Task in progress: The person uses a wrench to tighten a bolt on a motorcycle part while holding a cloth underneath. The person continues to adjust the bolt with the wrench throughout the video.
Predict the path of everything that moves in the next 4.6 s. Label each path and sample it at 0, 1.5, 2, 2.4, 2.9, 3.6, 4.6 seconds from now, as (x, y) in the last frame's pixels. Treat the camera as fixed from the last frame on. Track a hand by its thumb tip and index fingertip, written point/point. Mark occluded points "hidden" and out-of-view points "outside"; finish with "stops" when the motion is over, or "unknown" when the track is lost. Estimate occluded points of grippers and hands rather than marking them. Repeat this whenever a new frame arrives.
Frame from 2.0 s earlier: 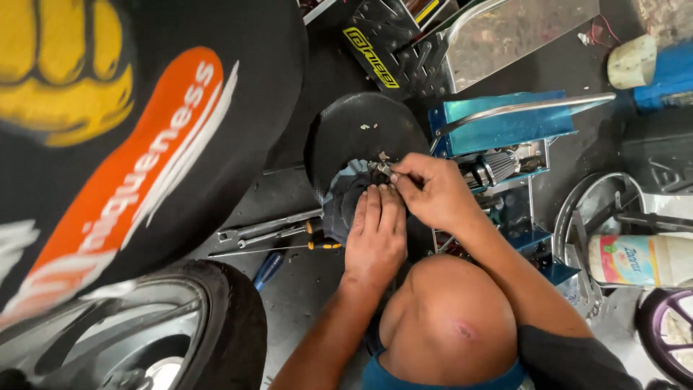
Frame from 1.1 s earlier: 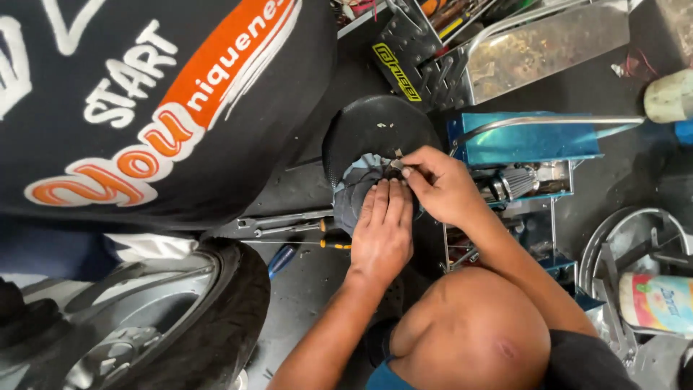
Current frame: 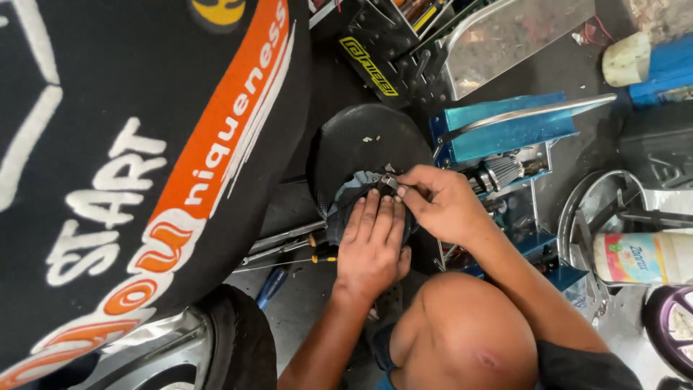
flat metal scraper blade: (394, 183) (394, 185) (389, 183) (386, 181) (387, 182) (380, 176) (389, 178)
right hand: (402, 187)/(397, 184) (400, 188)/(393, 184) (394, 188)/(390, 185) (395, 185)/(391, 184) (398, 182)/(394, 179) (383, 177)/(388, 180) (393, 177)/(393, 173)

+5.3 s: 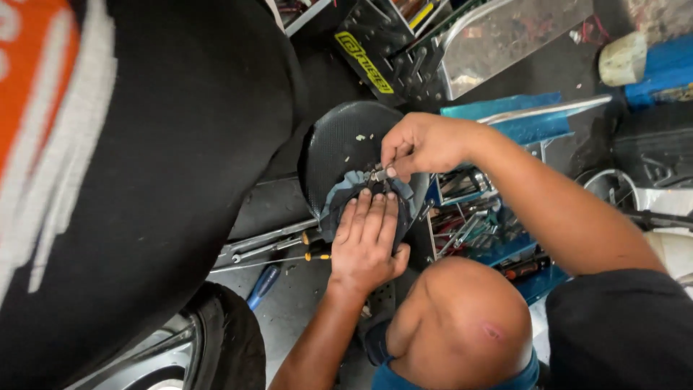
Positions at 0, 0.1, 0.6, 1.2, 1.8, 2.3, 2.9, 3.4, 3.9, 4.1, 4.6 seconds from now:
right hand: (391, 175)/(384, 174) (394, 175)/(387, 175) (395, 173)/(386, 173) (388, 181)/(383, 182) (388, 178)/(386, 175) (382, 178)/(384, 180) (387, 181)/(387, 176) (379, 173)/(385, 176) (387, 181)/(386, 175) (378, 170)/(382, 170) (385, 180)/(384, 173)

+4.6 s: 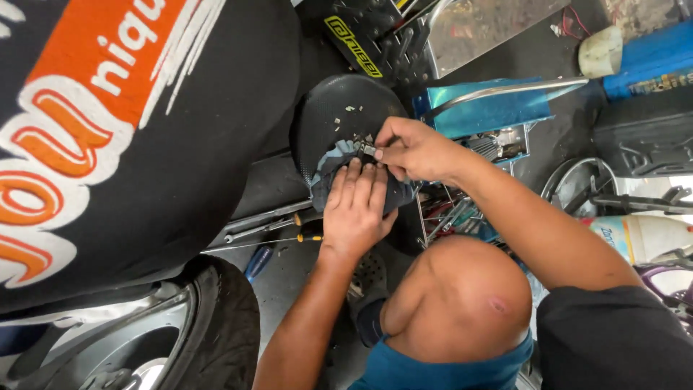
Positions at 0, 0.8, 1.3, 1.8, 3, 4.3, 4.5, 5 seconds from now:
flat metal scraper blade: (371, 151) (361, 141) (369, 149) (371, 147) (370, 147) (366, 147) (371, 144) (372, 144)
right hand: (375, 152)/(375, 147) (369, 145)/(374, 148) (380, 151)/(377, 149) (379, 152)/(380, 149) (376, 151)/(377, 148) (375, 151)/(384, 158) (380, 150)/(389, 155) (384, 146)/(385, 146)

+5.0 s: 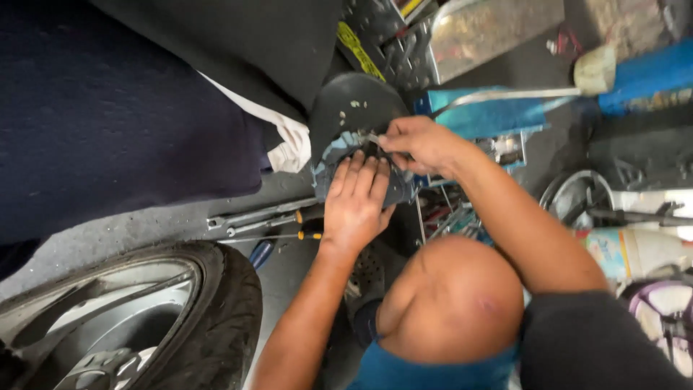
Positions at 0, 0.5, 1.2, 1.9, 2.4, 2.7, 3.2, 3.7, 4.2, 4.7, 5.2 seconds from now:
flat metal scraper blade: (375, 139) (421, 80) (427, 140) (418, 166) (417, 173) (413, 177) (411, 178) (411, 171) (421, 165) (409, 177) (408, 177)
metal part wrapped in blue-grey cloth: (360, 169) (368, 163) (363, 161) (367, 175) (366, 180) (363, 183) (359, 183) stops
left hand: (389, 191)/(385, 159) (418, 196)/(398, 155) (405, 186)/(389, 154) (394, 194)/(390, 167) (390, 192)/(391, 164) (388, 195)/(389, 166) (383, 195)/(387, 167) (380, 194)/(384, 165) (381, 193)/(385, 166) stops
right hand: (386, 141)/(387, 141) (496, 141)/(427, 80) (403, 138)/(398, 136) (409, 161)/(395, 145) (407, 154)/(390, 147) (404, 163)/(388, 147) (397, 167)/(388, 149) (394, 165)/(389, 149) (395, 155)/(390, 147) (396, 167)/(384, 153) (396, 168)/(383, 152)

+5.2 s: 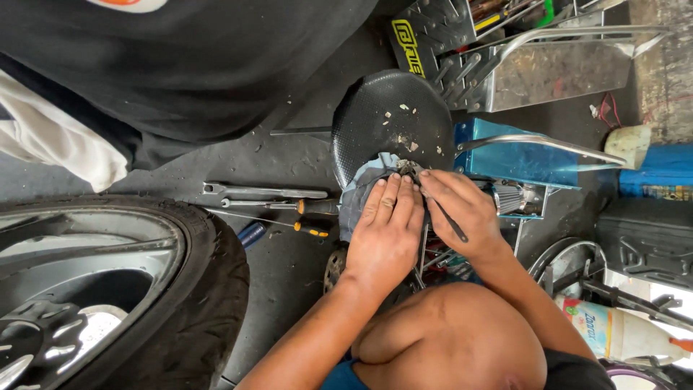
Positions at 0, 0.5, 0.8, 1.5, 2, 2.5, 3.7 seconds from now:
flat metal scraper blade: (442, 208) (439, 209) (439, 209) (439, 214) (437, 209) (436, 213) (459, 177)
left hand: (412, 216)/(418, 187) (408, 218)/(416, 191) (409, 217)/(417, 191) (409, 220)/(417, 192) (409, 222)/(417, 195) (411, 221)/(418, 193) (412, 215)/(412, 204)
right hand: (430, 193)/(423, 172) (424, 191)/(417, 174) (426, 195)/(419, 178) (427, 195)/(416, 179) (425, 195)/(413, 177) (417, 193)/(408, 175) (434, 179)/(423, 176)

